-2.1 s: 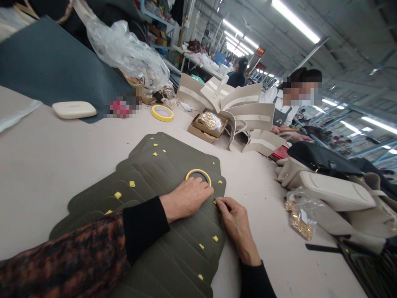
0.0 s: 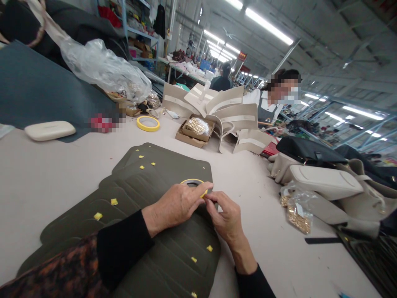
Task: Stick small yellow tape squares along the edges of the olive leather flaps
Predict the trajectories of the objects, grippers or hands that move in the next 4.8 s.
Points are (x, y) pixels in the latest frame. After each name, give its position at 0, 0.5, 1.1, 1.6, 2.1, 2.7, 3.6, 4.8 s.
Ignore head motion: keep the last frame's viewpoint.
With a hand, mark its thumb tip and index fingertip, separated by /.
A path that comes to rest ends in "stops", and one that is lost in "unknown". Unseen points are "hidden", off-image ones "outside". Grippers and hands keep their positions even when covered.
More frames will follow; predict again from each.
yellow tape roll: (193, 187) (192, 180) (191, 173) (187, 172) (179, 172) (176, 174) (186, 174) (184, 174)
left hand: (202, 199)/(211, 186) (202, 189)/(200, 193) (196, 179)/(197, 180) (192, 184)/(196, 186) (182, 188)/(187, 190) (183, 188)/(186, 190) (195, 186)/(207, 176) (194, 184)/(195, 187)
right hand: (211, 200)/(204, 201) (212, 192)/(207, 193) (215, 183)/(213, 187) (207, 185)/(207, 189) (204, 195)/(202, 197) (203, 196)/(200, 192) (202, 197)/(200, 204) (204, 187)/(199, 189)

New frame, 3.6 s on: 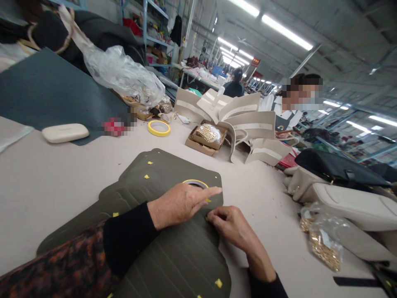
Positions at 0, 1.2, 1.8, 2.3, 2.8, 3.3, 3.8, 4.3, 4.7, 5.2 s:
left hand: (205, 203)/(218, 192) (203, 200)/(205, 203) (199, 200)/(199, 203) (197, 202)/(200, 205) (198, 203)/(199, 204) (203, 194)/(205, 197) (207, 196)/(217, 183) (207, 199)/(214, 190) (206, 195)/(206, 200) (200, 197)/(201, 200)
right hand: (211, 215)/(208, 222) (215, 205)/(209, 206) (216, 192)/(216, 197) (214, 193)/(211, 193) (214, 193)/(211, 195) (217, 203)/(214, 207) (222, 192)/(219, 190) (215, 200)/(210, 202) (214, 197)/(211, 200) (220, 203)/(220, 208)

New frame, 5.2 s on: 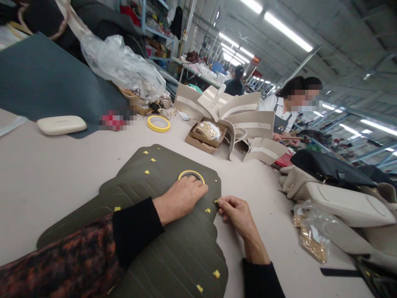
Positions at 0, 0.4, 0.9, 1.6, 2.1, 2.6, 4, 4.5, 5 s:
yellow tape roll: (191, 180) (192, 181) (191, 181) (198, 184) (199, 184) (195, 182) (189, 179) stops
left hand: (199, 194)/(200, 196) (200, 195)/(200, 198) (200, 196)/(201, 198) (209, 196)/(218, 185) (209, 197)/(209, 197) (205, 194)/(205, 196) (203, 191)/(203, 193) (196, 189)/(198, 192) (198, 190)/(199, 193)
right hand: (219, 200)/(218, 205) (216, 200)/(215, 205) (217, 205)/(215, 208) (219, 198)/(215, 193) (216, 199)/(211, 201) (221, 190)/(220, 194) (213, 208)/(213, 215) (210, 189)/(211, 186) (217, 189)/(216, 187)

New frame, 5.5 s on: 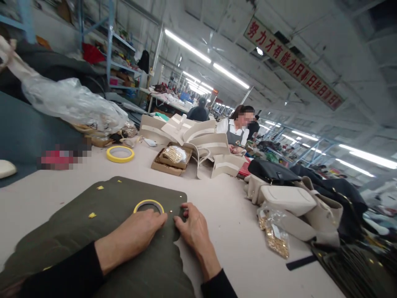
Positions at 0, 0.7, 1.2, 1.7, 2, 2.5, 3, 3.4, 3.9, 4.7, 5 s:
yellow tape roll: (149, 210) (147, 221) (149, 217) (151, 214) (145, 218) (137, 219) (136, 220) (140, 218) (143, 218) (142, 215) (138, 218)
left hand: (158, 222)/(163, 227) (158, 230)/(171, 212) unknown
right hand: (180, 217)/(183, 205) (173, 227)/(167, 226) unknown

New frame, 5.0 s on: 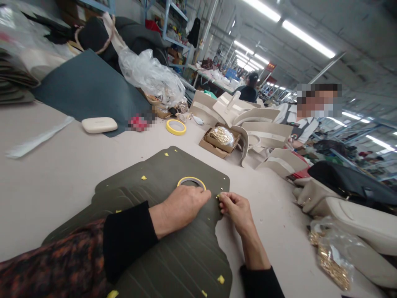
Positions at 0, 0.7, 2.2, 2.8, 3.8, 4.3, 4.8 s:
yellow tape roll: (192, 185) (189, 187) (198, 188) (197, 192) (198, 188) (198, 188) (204, 189)
left hand: (202, 200)/(203, 203) (197, 203)/(200, 206) (209, 197)/(208, 203) (204, 209)/(204, 212) (206, 205)/(206, 208) (204, 205)/(207, 209) (212, 200)/(217, 202)
right hand: (221, 193)/(220, 198) (224, 198)/(221, 200) (218, 202)/(214, 204) (222, 192)/(223, 190) (218, 209)/(217, 213) (224, 208)/(222, 206) (218, 208)/(216, 217)

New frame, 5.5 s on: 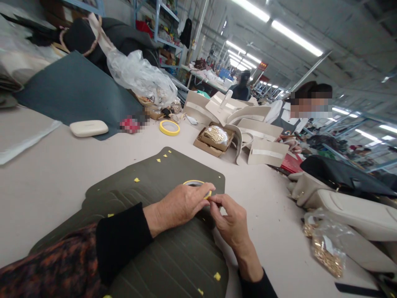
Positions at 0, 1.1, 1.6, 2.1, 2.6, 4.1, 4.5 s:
yellow tape roll: (197, 188) (189, 187) (188, 184) (196, 186) (194, 187) (188, 185) (193, 185)
left hand: (206, 202)/(212, 193) (197, 201)/(199, 205) (196, 198)/(198, 201) (204, 196)/(208, 199) (204, 200)/(210, 192) (197, 199)/(200, 202) (204, 195)/(204, 198)
right hand: (215, 204)/(208, 205) (218, 193)/(216, 197) (218, 197)/(216, 198) (218, 199)/(215, 202) (212, 201)/(207, 202) (224, 192)/(224, 190) (219, 192)/(217, 196)

